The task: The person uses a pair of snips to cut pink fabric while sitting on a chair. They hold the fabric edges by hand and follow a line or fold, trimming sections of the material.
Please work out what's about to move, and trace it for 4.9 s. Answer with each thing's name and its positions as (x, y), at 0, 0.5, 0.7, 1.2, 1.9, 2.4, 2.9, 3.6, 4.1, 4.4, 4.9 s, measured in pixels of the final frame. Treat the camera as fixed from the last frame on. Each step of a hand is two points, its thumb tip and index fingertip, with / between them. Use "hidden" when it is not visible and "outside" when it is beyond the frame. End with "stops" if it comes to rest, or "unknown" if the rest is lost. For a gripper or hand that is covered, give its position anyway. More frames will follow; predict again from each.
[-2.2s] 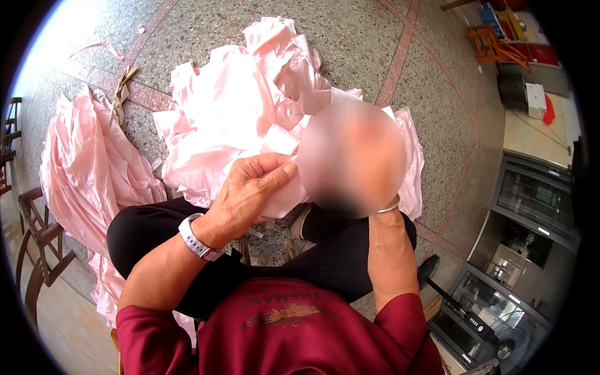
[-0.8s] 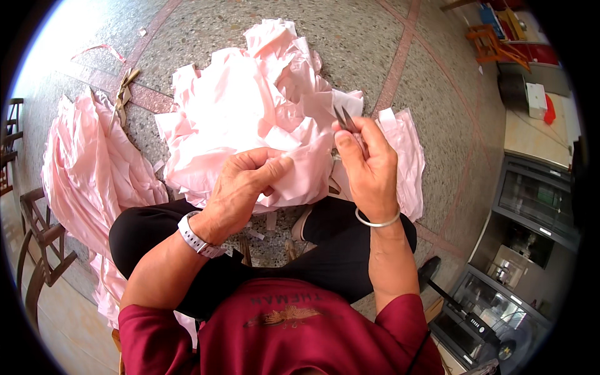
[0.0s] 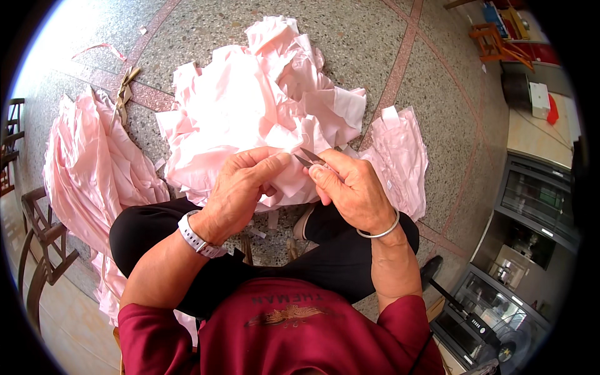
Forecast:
small metal thread snips: (315, 162) (315, 161) (315, 160) (315, 160) (311, 157) (311, 149) (321, 158) (316, 167) (313, 163) (310, 155) (342, 118)
left hand: (282, 155)/(292, 164) (282, 155)/(292, 164) (282, 156)/(292, 165) (282, 156)/(292, 165) (289, 165)/(293, 175) (299, 179)/(298, 186) (289, 164)/(294, 169) (290, 163)/(296, 168) (291, 164)/(296, 171) (292, 157)/(294, 169) (287, 166)/(296, 170)
right hand: (315, 169)/(314, 176) (315, 167)/(314, 178) (314, 167)/(313, 178) (315, 168)/(313, 178) (311, 159)/(305, 177) (302, 158)/(302, 160) (320, 169)/(322, 171) (316, 176)/(325, 182) (313, 172)/(321, 180) (309, 163)/(309, 169) (339, 119)/(330, 128)

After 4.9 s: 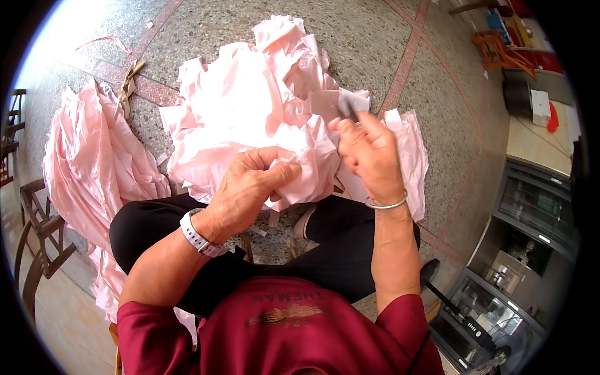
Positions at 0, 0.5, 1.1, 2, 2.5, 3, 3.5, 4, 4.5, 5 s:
small metal thread snips: (351, 118) (329, 164) (326, 162) (361, 133) (341, 151) (328, 141) (334, 148) (332, 143) (350, 131) (333, 135)
pink fabric piece: (307, 171) (304, 177) (304, 179) (309, 175) (304, 183) (306, 179) (305, 181) (307, 180) (311, 173) (307, 179)
left hand: (295, 163)/(304, 167) (295, 159)/(307, 164) (297, 160)/(307, 168) (299, 163)/(308, 170) (305, 172)/(312, 172) (300, 165)/(307, 167) (303, 167)/(311, 169) (297, 165)/(304, 167) (297, 163)/(306, 167) (298, 159)/(306, 169)
right hand: (348, 119)/(338, 127) (330, 167)/(331, 182) (327, 169)/(333, 179) (346, 141)/(342, 140) (333, 145)/(338, 139) (319, 153)/(318, 151) (326, 151)/(334, 145) (317, 154)/(319, 150) (333, 137)/(331, 140) (322, 143)/(319, 135)

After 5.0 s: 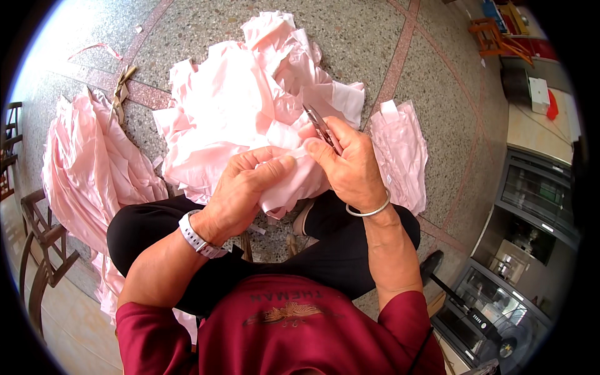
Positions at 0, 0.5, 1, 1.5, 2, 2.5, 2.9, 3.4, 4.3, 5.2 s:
small metal thread snips: (322, 130) (312, 164) (313, 165) (311, 164) (310, 164) (313, 156) (321, 153) (408, 115) (329, 144) (365, 122)
pink fabric piece: (297, 176) (284, 180) (284, 181) (282, 181) (282, 181) (284, 182) (287, 175) (288, 172) (291, 174) (300, 167)
right hand: (311, 139)/(308, 130) (313, 173)/(315, 177) (316, 175)/(318, 176) (314, 175)/(316, 175) (313, 173)/(317, 176) (313, 165)/(309, 178) (326, 154)/(314, 171) (412, 120)/(397, 133) (311, 146)/(318, 144) (343, 123)/(352, 127)

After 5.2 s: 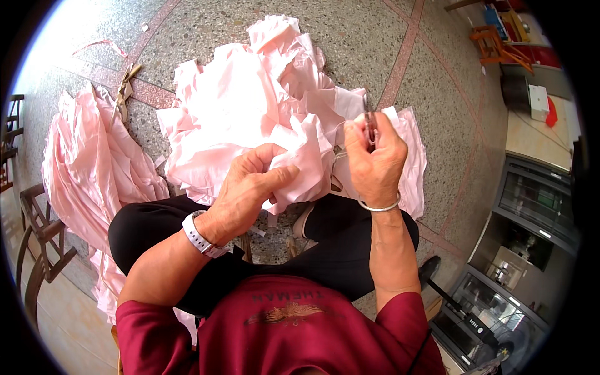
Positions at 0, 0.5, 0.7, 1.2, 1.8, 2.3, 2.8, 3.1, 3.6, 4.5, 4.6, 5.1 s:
small metal thread snips: (369, 128) (315, 149) (330, 152) (314, 148) (356, 139) (451, 111) (461, 134) (478, 166) (424, 158) (286, 149) (298, 154) (391, 127)
pink fabric piece: (305, 169) (295, 180) (297, 178) (292, 178) (296, 164) (290, 165) (208, 133) (182, 116) (173, 120) (147, 103) (144, 99) (166, 111)
left hand: (292, 167)/(297, 166) (294, 167)/(296, 167) (295, 169)/(297, 171) (296, 167)/(295, 171) (297, 173)/(288, 180) (291, 170)/(280, 181) (183, 98)/(179, 111) (125, 73)/(134, 88) (105, 73)/(122, 78) (36, 110)/(46, 91) (37, 107)/(47, 89) (54, 100)/(63, 84)
right hand: (348, 127)/(356, 131) (301, 161)/(307, 156) (316, 147)/(322, 146) (300, 160)/(309, 159) (339, 129)/(347, 127) (431, 103)/(432, 112) (453, 124)/(453, 131) (471, 157)/(470, 162) (298, 218)/(302, 207) (274, 154)/(276, 161) (284, 153)/(282, 164) (392, 123)/(379, 119)

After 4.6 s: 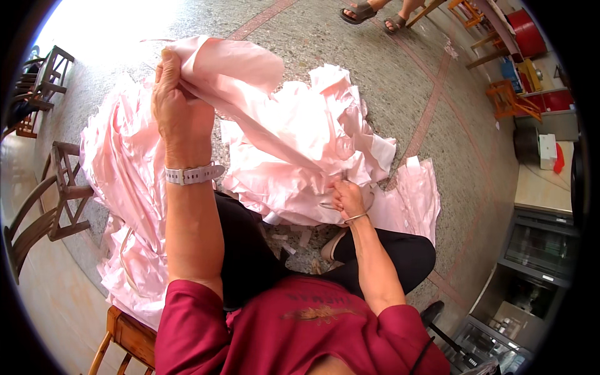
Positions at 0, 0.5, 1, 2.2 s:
small metal thread snips: (343, 181) (419, 162) (306, 235) (445, 176)
pink fabric piece: (248, 101) (277, 115) (241, 122) (384, 178)
left hand: (162, 56)/(178, 48) (170, 62)/(184, 55) (168, 54)/(182, 50) (326, 154)/(328, 151)
right hand: (333, 178)/(328, 188) (419, 160)/(411, 156) (316, 227)/(310, 226) (429, 176)/(422, 179)

